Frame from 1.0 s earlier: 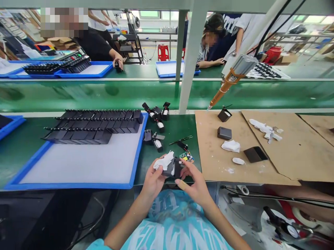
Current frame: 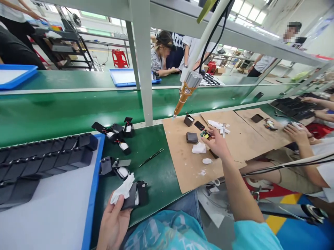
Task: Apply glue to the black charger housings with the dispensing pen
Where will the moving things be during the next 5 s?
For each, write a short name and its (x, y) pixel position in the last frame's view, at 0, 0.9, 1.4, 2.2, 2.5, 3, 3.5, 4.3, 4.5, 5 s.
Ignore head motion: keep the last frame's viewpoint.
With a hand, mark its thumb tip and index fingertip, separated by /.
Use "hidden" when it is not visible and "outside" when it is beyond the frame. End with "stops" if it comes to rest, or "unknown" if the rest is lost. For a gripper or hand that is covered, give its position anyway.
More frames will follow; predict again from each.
black charger housing: (135, 194) (136, 204) (136, 204) (155, 189) (154, 189) (153, 189) (153, 190) stops
small white wiping tissue: (123, 189) (127, 198) (130, 200) (123, 215) (127, 212) (130, 205) (133, 213) (137, 216) (137, 219) (139, 219)
left hand: (123, 192)/(122, 184) (125, 200)/(120, 209) (120, 197)/(126, 197) (130, 204)/(124, 212) (126, 199)/(130, 193) (125, 199)/(121, 199) (134, 199)/(128, 188) (138, 201)/(135, 199) (140, 203)/(138, 206) (141, 204)/(141, 195)
right hand: (201, 139)/(205, 128) (138, 237)/(140, 179) (134, 228)/(142, 181) (149, 206)/(160, 173) (149, 206)/(160, 174) (148, 208)/(159, 174) (147, 209)/(156, 176) (154, 200)/(160, 175) (153, 201)/(160, 176) (153, 202)/(158, 177)

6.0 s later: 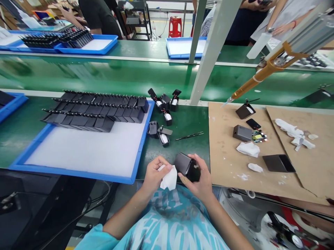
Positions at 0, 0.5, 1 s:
small white wiping tissue: (169, 178) (173, 172) (158, 163)
left hand: (171, 164)/(166, 168) (169, 162)/(175, 169) (185, 178)/(187, 154)
right hand: (182, 173)/(195, 155) (185, 172)/(199, 153) (190, 176)/(205, 150)

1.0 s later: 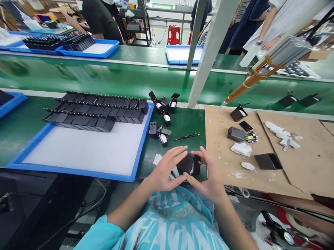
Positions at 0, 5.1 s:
black charger housing: (189, 164) (201, 147)
right hand: (188, 173)/(202, 148) (273, 124)/(273, 122)

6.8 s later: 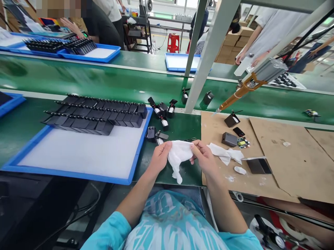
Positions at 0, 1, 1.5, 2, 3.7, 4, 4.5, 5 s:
large crumpled white tissue: (179, 156) (208, 168) (237, 159) (277, 146) stops
gold glue dispensing pen: (240, 93) (240, 93) (240, 93) (240, 93) (240, 93) (239, 93) (219, 104) (214, 118)
black charger housing with plug lid: (185, 96) (185, 96) (185, 96) (153, 96) (162, 163) (163, 163) (166, 162) (163, 160)
left hand: (172, 142)/(176, 150) (173, 153)/(177, 157) (158, 85)/(153, 81) (164, 98)/(156, 82) (164, 169)/(163, 147) (168, 170)/(164, 146) (171, 159)/(171, 144) (171, 163)/(166, 157)
right hand: (190, 144)/(190, 149) (232, 155)/(229, 160) unknown

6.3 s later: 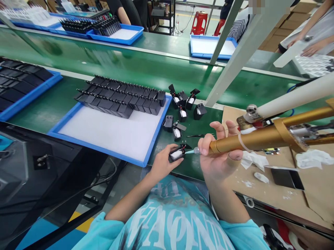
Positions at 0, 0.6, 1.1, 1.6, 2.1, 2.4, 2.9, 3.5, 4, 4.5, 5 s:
gold glue dispensing pen: (248, 141) (246, 142) (240, 142) (234, 143) (240, 138) (253, 144) (260, 147) (262, 147) stops
black charger housing with plug lid: (177, 154) (178, 158) (178, 157) (183, 155) (178, 153) (177, 151) (182, 148) (183, 149) (180, 149) (182, 153) (181, 152)
left hand: (181, 159)/(178, 149) (182, 160)/(180, 153) (182, 159)/(179, 151) (189, 159)/(187, 149) (183, 157)/(181, 149) (185, 156)/(183, 140) (189, 151)/(186, 142) (186, 150)/(188, 147) (186, 153)/(191, 140) (189, 153)/(187, 144) (184, 150)/(188, 144)
right hand: (239, 151)/(227, 123) (240, 151)/(225, 131) (239, 152)/(227, 125) (235, 155)/(215, 135) (255, 144)/(228, 123) (270, 151)/(241, 127) (271, 153)/(244, 132) (270, 153)/(247, 137) (275, 156)/(246, 135) (276, 156)/(245, 139) (275, 155)/(245, 136)

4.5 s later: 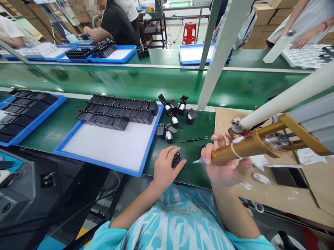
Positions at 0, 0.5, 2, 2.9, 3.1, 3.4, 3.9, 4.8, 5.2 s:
gold glue dispensing pen: (237, 150) (237, 150) (241, 150) (243, 153) (243, 152) (241, 150) (244, 150) (248, 151) (247, 150)
black charger housing with plug lid: (176, 160) (175, 158) (175, 154) (165, 155) (159, 157) (156, 159) (134, 135) (126, 125) (126, 125)
black charger housing with plug lid: (166, 106) (166, 106) (166, 106) (166, 106) (166, 106) (166, 106) (166, 106) (168, 107) (159, 111)
left hand: (183, 159)/(180, 150) (177, 156)/(181, 150) (178, 159)/(179, 150) (162, 148)/(164, 143) (155, 148)/(162, 143) (148, 148)/(161, 141) (138, 134)/(135, 126) (167, 113)/(168, 93) (161, 120)/(160, 93)
right hand: (253, 157)/(225, 142) (253, 156)/(226, 138) (259, 156)/(231, 140) (262, 162)/(235, 141) (263, 161)/(234, 140) (258, 156)/(232, 137) (259, 155)/(232, 138) (261, 161)/(236, 139) (262, 161)/(234, 141)

